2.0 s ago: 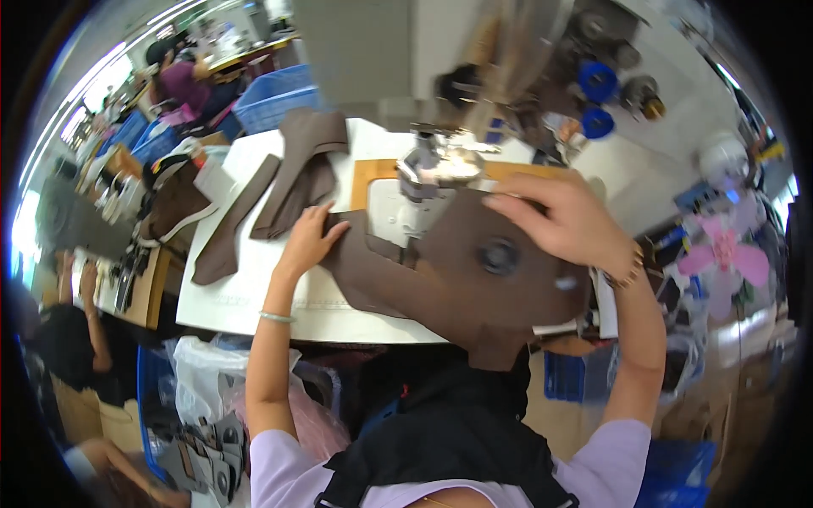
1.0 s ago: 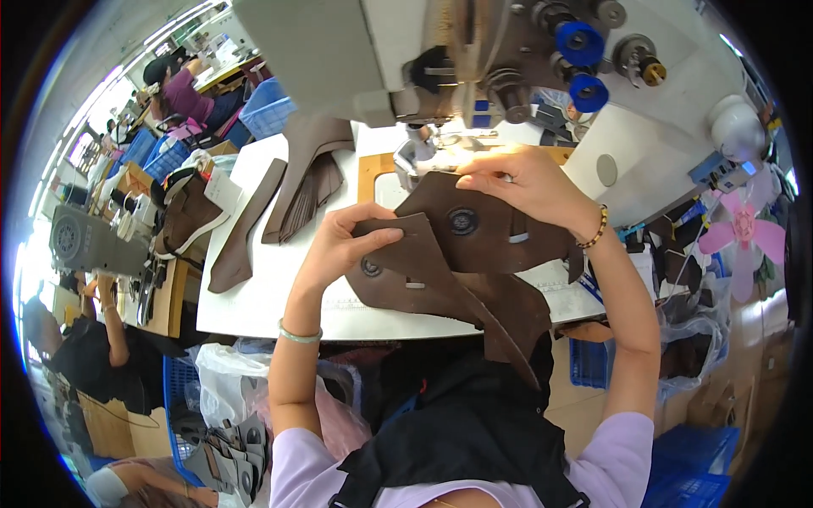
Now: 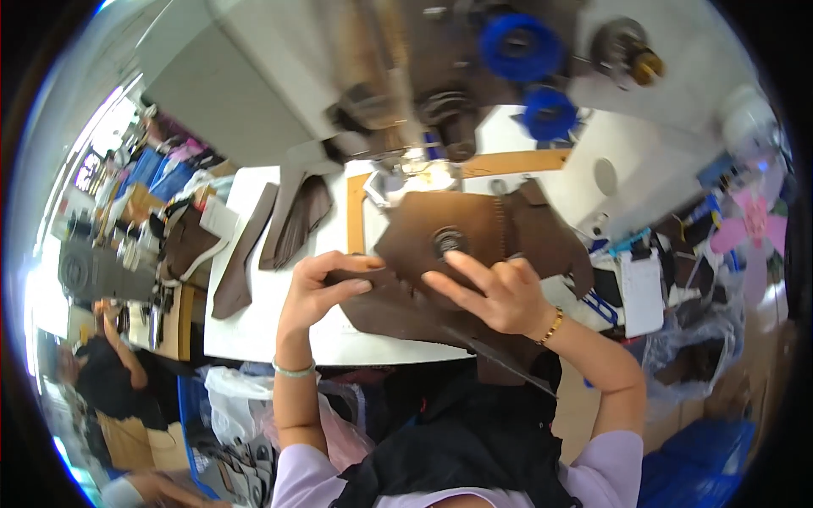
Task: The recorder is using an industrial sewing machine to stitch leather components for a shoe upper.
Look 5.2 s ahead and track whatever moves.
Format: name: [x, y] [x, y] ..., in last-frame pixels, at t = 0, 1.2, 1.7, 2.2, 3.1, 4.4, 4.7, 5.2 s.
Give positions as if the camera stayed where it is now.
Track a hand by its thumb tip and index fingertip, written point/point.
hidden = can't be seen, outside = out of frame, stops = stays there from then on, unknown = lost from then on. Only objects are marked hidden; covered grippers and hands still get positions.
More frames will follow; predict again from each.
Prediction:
brown leather shoe upper panel with round badge: [483, 235] [483, 244] [472, 237] [468, 244] [494, 243] [499, 245] stops
long curved brown leather strip: [426, 311] [392, 320] [412, 313] [424, 285] [435, 285] [435, 277] stops
left hand: [364, 286]/[363, 273] [344, 256]/[350, 247] [361, 230]/[367, 222] [387, 202]/[375, 200] [389, 206]/[379, 191] [391, 197]/[384, 174] [392, 199]/[384, 168] [395, 198]/[385, 162]
right hand: [473, 284]/[434, 272] [506, 278]/[461, 238] [487, 270]/[456, 221] [465, 241]/[481, 192] [476, 199]/[472, 193] [483, 213]/[480, 177] [488, 209]/[484, 201] [490, 210]/[484, 198]

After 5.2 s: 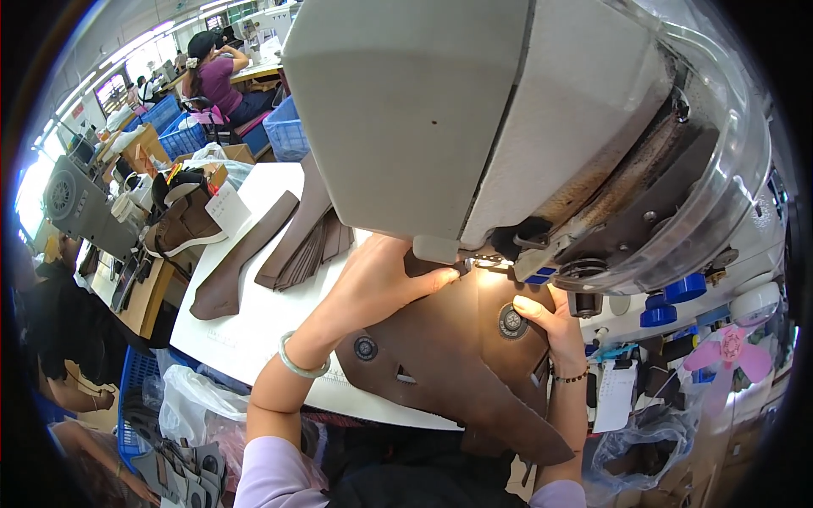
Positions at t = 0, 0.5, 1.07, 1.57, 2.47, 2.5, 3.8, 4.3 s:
long curved brown leather strip: [462, 362] [458, 360] [459, 360] [455, 363] [446, 368] [446, 368] hidden [454, 365]
left hand: [446, 278]/[444, 235] [446, 277]/[446, 246] [448, 276]/[446, 250] [427, 369]/[442, 292] [420, 352]/[450, 315] [421, 353]/[451, 315] unknown
right hand: [518, 307]/[517, 295] [517, 306]/[519, 299] [518, 308]/[518, 299] [510, 324]/[511, 277] [505, 330]/[492, 288] [505, 330]/[492, 288] [507, 321]/[504, 285] [508, 322]/[504, 280]

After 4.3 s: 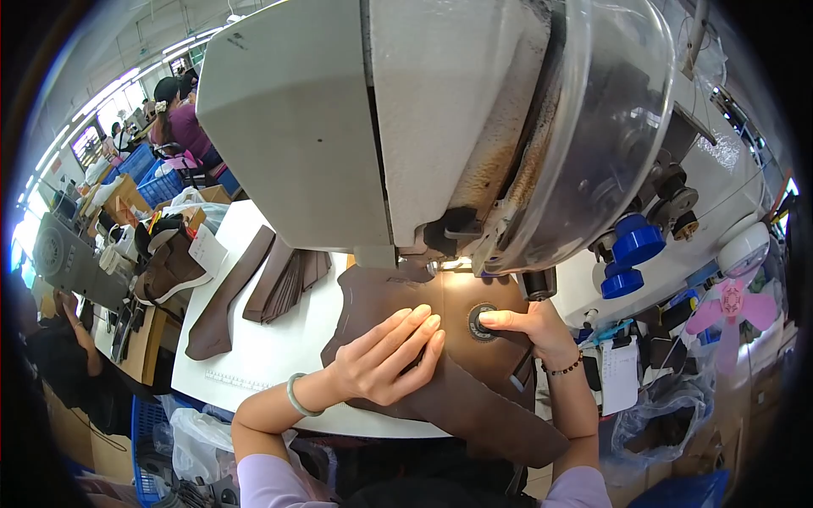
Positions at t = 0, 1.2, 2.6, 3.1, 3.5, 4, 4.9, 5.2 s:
brown leather shoe upper panel with round badge: [498, 349] [491, 341] [495, 344] [496, 338] [496, 347] [498, 342] [498, 335] [500, 328]
left hand: [427, 340]/[433, 333] [406, 353]/[416, 337] [422, 346]/[431, 343] [428, 352]/[436, 344] [426, 355]/[431, 348] [425, 351]/[432, 343] [424, 344]/[433, 332] [424, 339]/[434, 324]
right hand: [485, 321]/[477, 280] [489, 333]/[465, 291] [487, 316]/[468, 296] [490, 305]/[480, 286] [489, 310]/[483, 292] [489, 309]/[486, 285] [492, 297]/[489, 284] [492, 295]/[493, 259]

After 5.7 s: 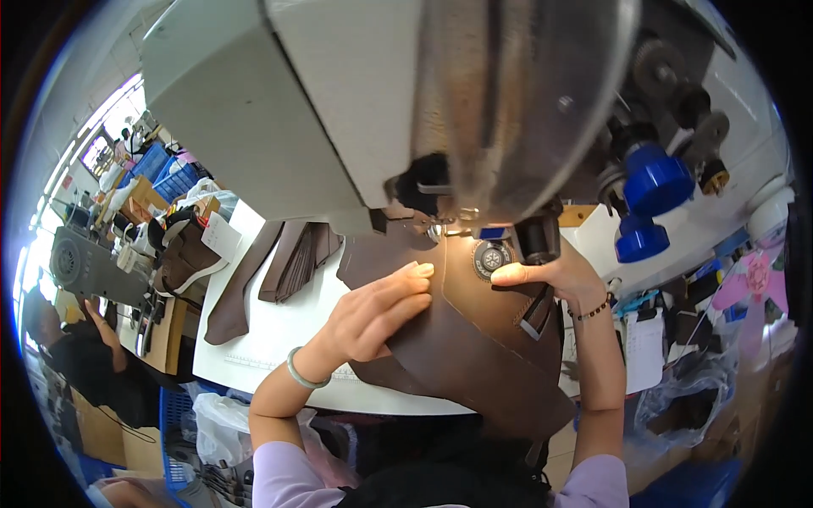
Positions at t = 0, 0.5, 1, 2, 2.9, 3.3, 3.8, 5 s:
brown leather shoe upper panel with round badge: [508, 302] [501, 308] [502, 306] [512, 298] [518, 299] [520, 285] [521, 281] [521, 267]
long curved brown leather strip: [437, 328] [424, 331] [422, 331] [442, 327] [444, 326] [444, 315] [445, 309] [444, 293]
left hand: [418, 313]/[425, 290] [411, 320]/[416, 305] [415, 311]/[414, 303] [430, 309]/[443, 296] [434, 313]/[444, 302] [436, 302]/[445, 290] [435, 297]/[444, 283] [433, 284]/[444, 263]
right hand: [497, 281]/[496, 231] [493, 286]/[478, 242] [493, 282]/[494, 251] [499, 276]/[494, 210] [502, 262]/[499, 238] [507, 250]/[503, 227] [507, 240]/[512, 235] [554, 195]/[540, 194]

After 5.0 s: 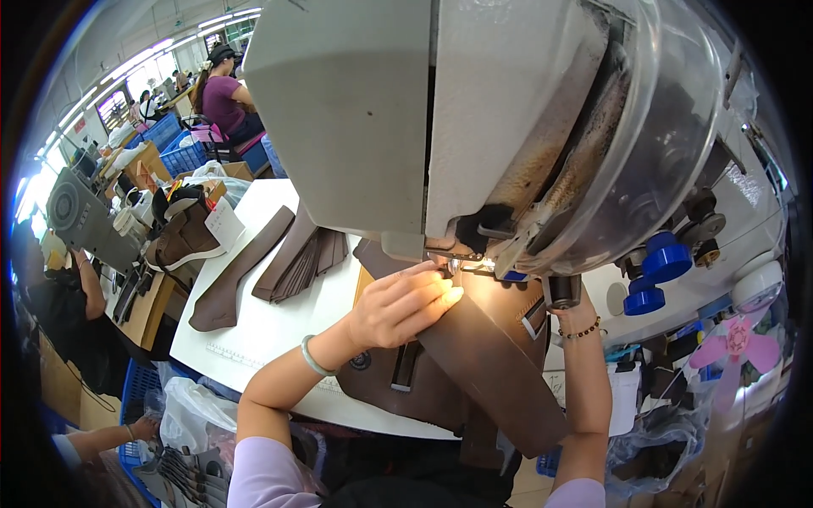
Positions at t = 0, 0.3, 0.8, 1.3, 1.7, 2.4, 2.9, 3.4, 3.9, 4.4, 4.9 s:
brown leather shoe upper panel with round badge: [514, 307] [518, 300] [515, 308] [507, 321] [512, 323] [515, 322] [515, 322] [522, 320] [520, 325] [514, 333] [508, 343]
long curved brown leather strip: [447, 321] [448, 317] [458, 327] [414, 306] [440, 334] [448, 328] [452, 330] [462, 327] [460, 327] [453, 331] [443, 328]
left hand: [438, 311]/[452, 294] [438, 315]/[454, 288] [443, 335]/[464, 303] [423, 309]/[428, 289] [416, 325]/[447, 303] [431, 331]/[465, 317] [438, 325]/[464, 305] [439, 328]/[464, 307] [435, 323]/[461, 303] [439, 320]/[458, 299] [426, 317]/[449, 297]
right hand: [556, 244]/[544, 242] [553, 240]/[540, 237] [540, 247]/[529, 240] [506, 259]/[498, 237] [503, 255]/[495, 235] [502, 262]/[494, 245] [524, 292]/[519, 268] [528, 282]/[527, 262] [533, 291]/[531, 270] [523, 300]/[527, 269] [514, 316]/[527, 273]

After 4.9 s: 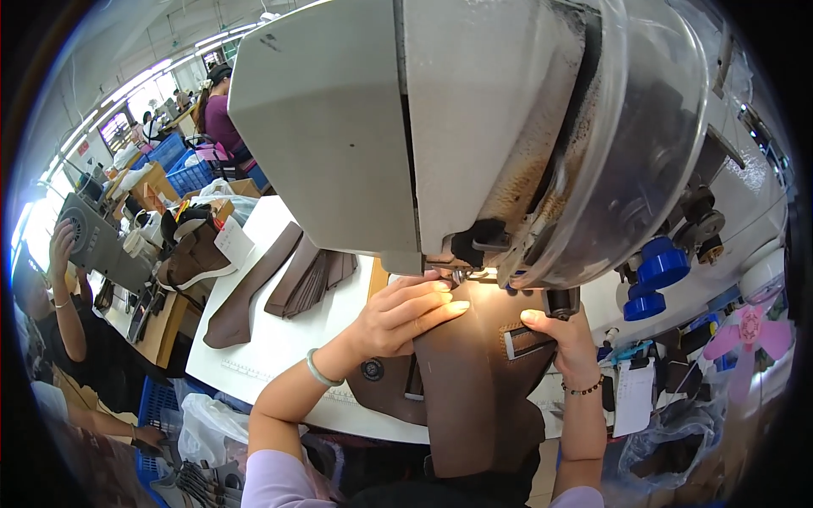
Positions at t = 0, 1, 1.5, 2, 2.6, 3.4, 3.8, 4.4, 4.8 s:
brown leather shoe upper panel with round badge: [518, 348] [500, 342] [500, 345] [502, 343] [508, 344] [504, 343] [510, 344] [507, 346] [502, 346]
long curved brown leather strip: [452, 337] [427, 319] [428, 335] [430, 333] [436, 331] [426, 334] [438, 335] [436, 331] [438, 327]
left hand: [435, 327]/[457, 306] [434, 322]/[446, 297] [424, 362]/[450, 337] [432, 355]/[452, 341] [444, 350]/[458, 343] [430, 334]/[451, 310] [437, 336]/[455, 315] [436, 332]/[453, 314] [432, 328]/[451, 309]
right hand: [523, 321]/[535, 277] [538, 357]/[500, 317] [513, 371]/[487, 328] [515, 369]/[492, 327] [519, 369]/[498, 329] [509, 347]/[505, 317] [507, 354]/[503, 327] [500, 357]/[498, 329] [488, 375]/[482, 334]

